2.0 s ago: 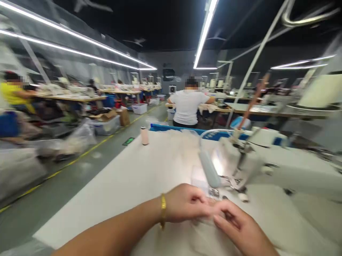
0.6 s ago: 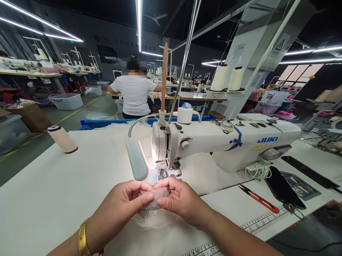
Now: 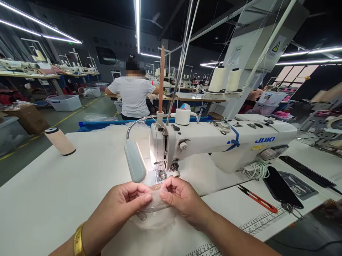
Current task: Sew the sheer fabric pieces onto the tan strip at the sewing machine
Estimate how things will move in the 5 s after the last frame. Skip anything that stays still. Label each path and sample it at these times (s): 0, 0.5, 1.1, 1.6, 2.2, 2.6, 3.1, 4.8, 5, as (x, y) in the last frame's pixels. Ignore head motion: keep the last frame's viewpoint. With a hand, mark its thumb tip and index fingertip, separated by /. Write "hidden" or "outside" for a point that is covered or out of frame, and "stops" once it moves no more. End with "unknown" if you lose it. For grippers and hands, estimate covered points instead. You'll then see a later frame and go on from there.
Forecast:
sheer white fabric piece: (155, 203) (155, 203) (145, 241) (153, 200) (157, 196) (157, 194) (157, 194) (156, 195) (155, 192)
right hand: (158, 193)/(163, 196) (160, 191)/(165, 195) (156, 252)/(163, 251) (169, 198)/(167, 202) (171, 198)/(162, 202) (170, 197)/(159, 197) (169, 198)/(159, 199) (167, 205)/(158, 204) (170, 197)/(164, 203)

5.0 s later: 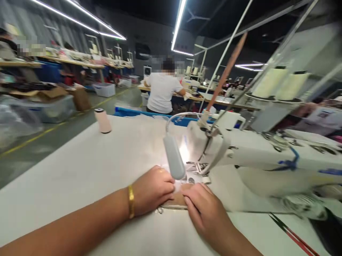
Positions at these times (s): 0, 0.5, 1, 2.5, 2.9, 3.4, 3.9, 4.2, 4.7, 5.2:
sheer white fabric piece: (177, 188) (181, 186) (181, 185) (179, 181) (177, 178) (166, 165) (169, 155) hidden hidden hidden
sheer white fabric piece: hidden hidden hidden hidden hidden hidden (222, 185) (231, 188) (191, 198) (187, 203)
left hand: (177, 194)/(170, 196) (178, 185)/(178, 196) unknown
right hand: (193, 198)/(185, 202) (190, 198)/(181, 196) (192, 199)/(180, 196) (191, 192)/(181, 185) (194, 189)/(187, 175) (193, 212)/(184, 208) (228, 190)/(227, 191) (235, 187)/(233, 192) (220, 210)/(211, 210) (197, 231)/(195, 216)

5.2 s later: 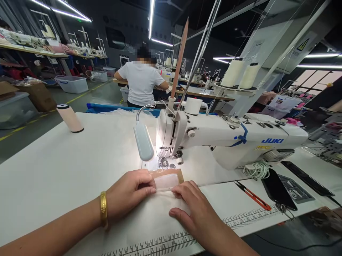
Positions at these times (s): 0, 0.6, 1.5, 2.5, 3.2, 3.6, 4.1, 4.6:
sheer white fabric piece: (164, 186) (153, 186) (154, 183) (153, 200) (152, 183) (152, 180) (156, 177) (157, 176)
left hand: (155, 188)/(151, 195) (155, 173)/(143, 181) (156, 174)/(144, 183) (151, 187)/(140, 194) unknown
right hand: (174, 208)/(171, 195) (154, 187)/(160, 190) (158, 181)/(162, 185) (160, 194)/(163, 207) (167, 182)/(165, 184) (168, 183)/(161, 189) (166, 182)/(162, 190) (166, 184)/(160, 186)

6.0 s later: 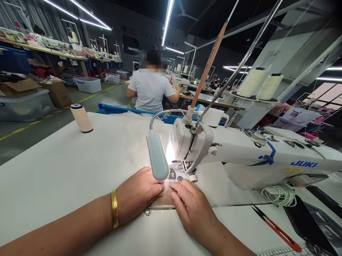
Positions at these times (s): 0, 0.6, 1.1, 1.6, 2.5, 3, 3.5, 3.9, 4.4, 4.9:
sheer white fabric piece: (166, 188) (165, 186) (165, 183) (162, 180) hidden hidden hidden hidden hidden hidden
sheer white fabric piece: hidden hidden hidden hidden (209, 182) (209, 185) (193, 208) (161, 196) (174, 229) (156, 249)
left hand: (161, 186)/(163, 198) (160, 187)/(162, 198) (162, 181)/(164, 189) (164, 175)/(163, 181) unknown
right hand: (176, 193)/(168, 195) (175, 197)/(164, 194) (175, 193)/(165, 190) (179, 187)/(172, 178) (216, 186)/(214, 190) (214, 189)/(215, 194) (209, 205)/(201, 207) (207, 196)/(202, 194) (190, 224)/(181, 195) (173, 250)/(152, 225)

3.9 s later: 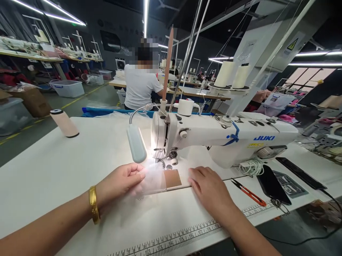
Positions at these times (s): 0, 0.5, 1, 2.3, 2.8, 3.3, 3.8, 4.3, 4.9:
sheer white fabric piece: (150, 183) (160, 205) (146, 224) (146, 207) (159, 203) (149, 187) stops
left hand: (152, 177)/(145, 180) (157, 226)/(162, 233) (135, 226)/(142, 229) (138, 194)/(136, 203) (151, 222)/(148, 229) (150, 176)/(145, 184) (150, 179)/(141, 184) (149, 180)/(141, 183) (148, 175)/(139, 183)
right hand: (192, 179)/(188, 177) (175, 200)/(164, 177) (161, 222)/(140, 205) (157, 199)/(151, 201) (164, 193)/(148, 197) (148, 187)/(156, 186) (152, 180)/(159, 183) (153, 179)/(158, 182) (154, 176)/(159, 182)

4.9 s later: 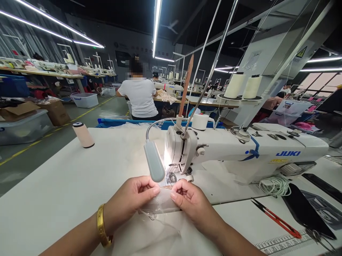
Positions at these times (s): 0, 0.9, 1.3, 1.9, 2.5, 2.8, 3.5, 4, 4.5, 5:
sheer white fabric piece: (164, 201) (162, 201) (161, 199) (167, 196) (166, 197) (167, 197) (167, 193) (167, 192) (167, 190) (167, 188)
left hand: (163, 191)/(153, 198) (168, 191)/(160, 188) unknown
right hand: (170, 192)/(174, 199) (176, 210)/(180, 214) (179, 202)/(170, 205) (178, 199)/(173, 206) (176, 200)/(170, 203) (176, 200)/(170, 202) (175, 198)/(170, 200) (176, 200)/(169, 204) (176, 197)/(169, 197) (178, 195)/(171, 198)

